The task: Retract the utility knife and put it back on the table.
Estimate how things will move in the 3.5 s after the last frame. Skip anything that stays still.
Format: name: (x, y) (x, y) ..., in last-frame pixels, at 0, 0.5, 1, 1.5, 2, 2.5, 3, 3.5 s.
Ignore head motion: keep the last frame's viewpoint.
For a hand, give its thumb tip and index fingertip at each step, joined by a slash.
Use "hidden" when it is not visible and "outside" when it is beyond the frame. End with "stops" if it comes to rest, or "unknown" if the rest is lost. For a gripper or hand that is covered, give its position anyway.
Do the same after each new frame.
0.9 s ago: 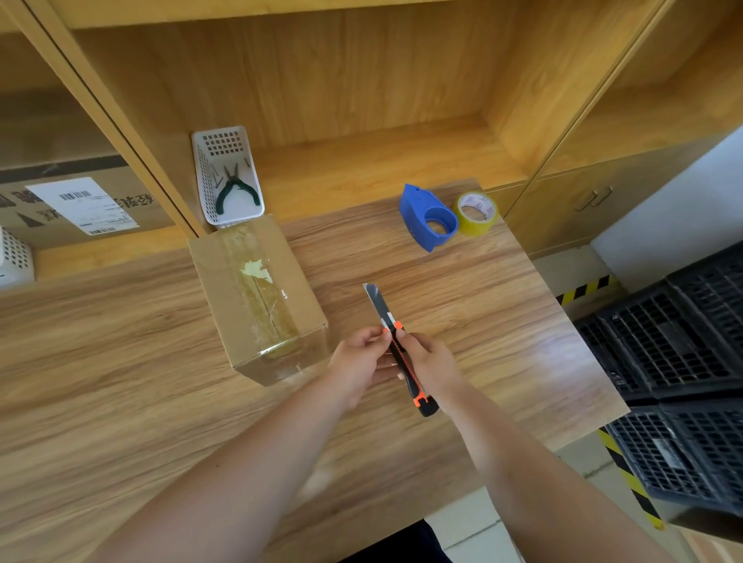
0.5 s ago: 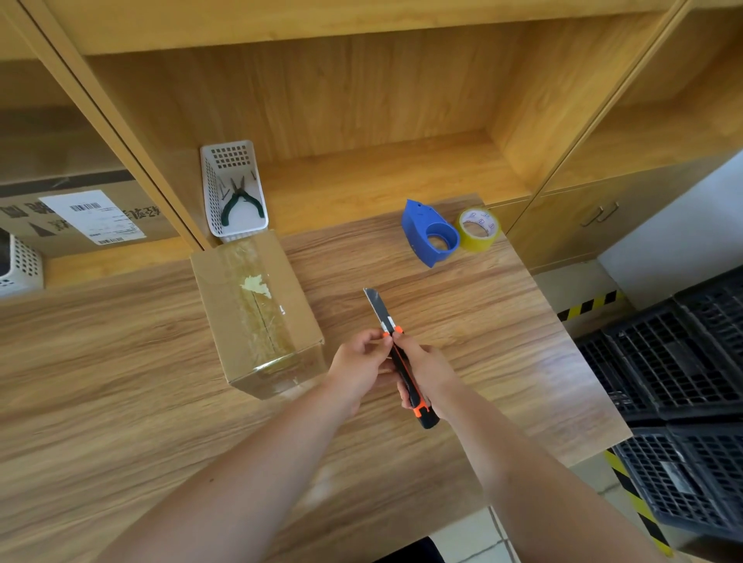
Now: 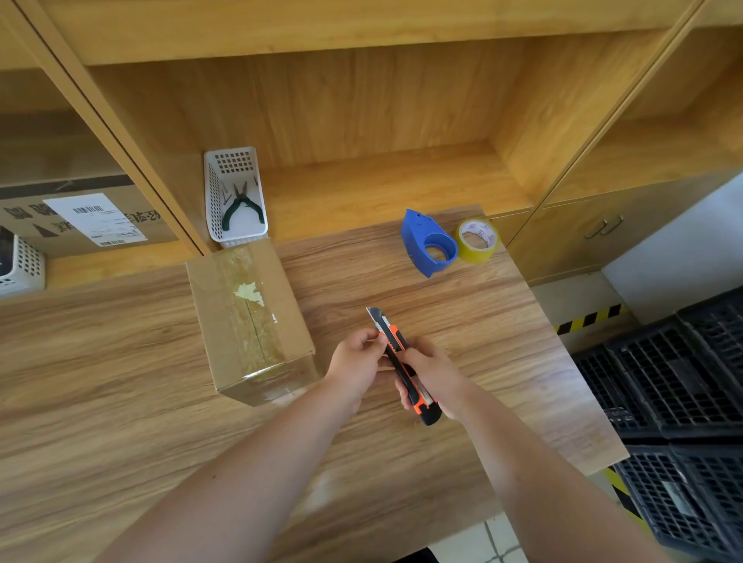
orange and black utility knife: (404, 367) (394, 336) (393, 313) (384, 284) (386, 265) (382, 258) stops
left hand: (381, 337)/(391, 340) (369, 308)/(378, 307) (367, 283)/(373, 281) (360, 260)/(366, 261) (378, 260)/(371, 249) (368, 256)/(375, 253) (368, 260)/(374, 257) (373, 266)/(372, 259)
right hand: (397, 354)/(394, 355) (389, 332)/(391, 367) (400, 321)/(393, 328) (397, 313)/(394, 308) (392, 301)/(400, 286) (385, 286)/(394, 277) stops

